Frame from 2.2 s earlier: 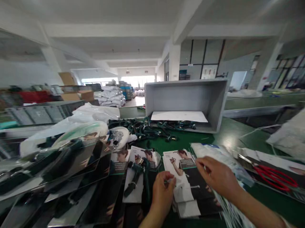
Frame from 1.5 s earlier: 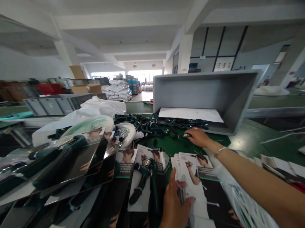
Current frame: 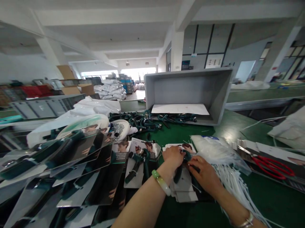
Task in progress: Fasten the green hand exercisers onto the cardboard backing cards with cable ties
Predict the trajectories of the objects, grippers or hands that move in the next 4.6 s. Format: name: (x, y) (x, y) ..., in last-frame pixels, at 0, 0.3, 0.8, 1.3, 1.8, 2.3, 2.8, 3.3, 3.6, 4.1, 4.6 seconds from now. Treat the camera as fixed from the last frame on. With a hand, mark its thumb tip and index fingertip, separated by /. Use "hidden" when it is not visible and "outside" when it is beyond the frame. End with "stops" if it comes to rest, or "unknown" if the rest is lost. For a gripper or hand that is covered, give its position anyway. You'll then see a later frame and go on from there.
green hand exerciser: (184, 161) (190, 162) (191, 163) (190, 162) (190, 162) (191, 161) (190, 162) (190, 162) (191, 164) (189, 167) (185, 170)
white cable tie: (186, 160) (188, 158) (188, 161) (187, 161) (187, 161) (187, 161) (186, 161) (189, 162) (189, 159) (187, 169) (187, 169)
left hand: (183, 152)/(181, 151) (186, 155)/(188, 154) (184, 162)/(190, 161) (183, 161)/(190, 161) (183, 162)/(189, 162) (184, 162)/(190, 162) (185, 164)/(190, 158) (189, 161)/(191, 162) (189, 162)/(189, 158) (183, 170)/(182, 164) (168, 181)/(168, 182)
right hand: (190, 165)/(185, 165) (189, 162)/(187, 165) (188, 163)/(188, 168) (187, 163)/(187, 168) (186, 163)/(188, 169) (187, 164)/(189, 169) (187, 163)/(190, 168) (191, 165)/(187, 165) (190, 164)/(187, 164) (196, 183)/(189, 179) (205, 204)/(196, 204)

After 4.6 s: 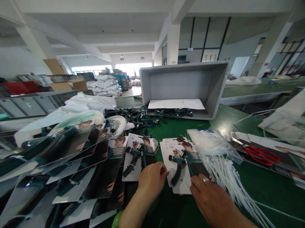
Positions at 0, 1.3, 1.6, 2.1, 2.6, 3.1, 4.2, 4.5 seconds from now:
white cable tie: (168, 173) (180, 169) (180, 170) (180, 172) (185, 168) (180, 173) (179, 172) hidden
left hand: (166, 173)/(166, 174) (174, 171)/(177, 171) (175, 171)/(178, 172) (178, 173)/(180, 174) (180, 176)/(181, 172) (175, 173)/(174, 172) (181, 172)/(177, 168) (187, 168)/(187, 167)
right hand: (201, 191)/(193, 192) (184, 172)/(181, 172) (183, 173)/(181, 173) (183, 175)/(180, 171) (192, 165)/(191, 168) (186, 179)/(187, 185) (261, 153)/(255, 150) (262, 160)/(252, 148)

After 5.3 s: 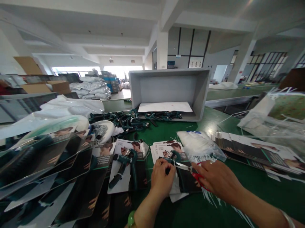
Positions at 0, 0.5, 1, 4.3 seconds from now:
red-handled scissors: (195, 172) (190, 166) (189, 171) hidden
first bunch of carded exercisers: (38, 155) (38, 155) (38, 155) outside
left hand: (172, 167)/(173, 171) (173, 167)/(174, 171) (172, 167)/(173, 171) outside
right hand: (201, 175)/(192, 165) (199, 168)/(189, 162) (195, 175)/(189, 167) (63, 129)/(63, 147)

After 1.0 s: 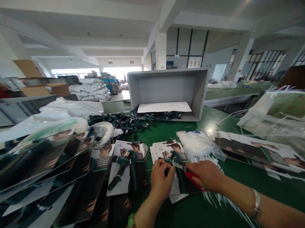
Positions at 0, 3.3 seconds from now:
first bunch of carded exercisers: (37, 157) outside
left hand: (171, 168)/(173, 171) outside
right hand: (194, 175)/(188, 168) (61, 131)/(61, 150)

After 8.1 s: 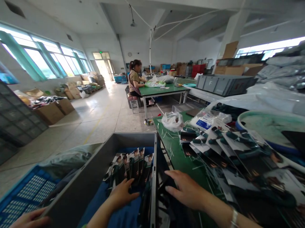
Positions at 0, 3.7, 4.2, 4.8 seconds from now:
second bunch of carded exercisers: (248, 168) (258, 170) (250, 161) (119, 178)
left hand: (135, 194)/(131, 179) (221, 143)/(206, 138) (225, 162)/(223, 156) (93, 207)/(96, 203)
right hand: (168, 190)/(165, 175) (300, 171)/(291, 177) unknown

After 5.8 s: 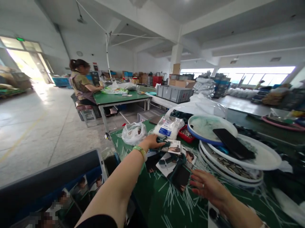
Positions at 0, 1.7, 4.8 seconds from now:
third bunch of carded exercisers: (172, 161) (184, 167) hidden
left hand: (165, 144)/(159, 137) (172, 154)/(169, 147) outside
right hand: (191, 169)/(192, 170) (199, 161)/(191, 155) unknown

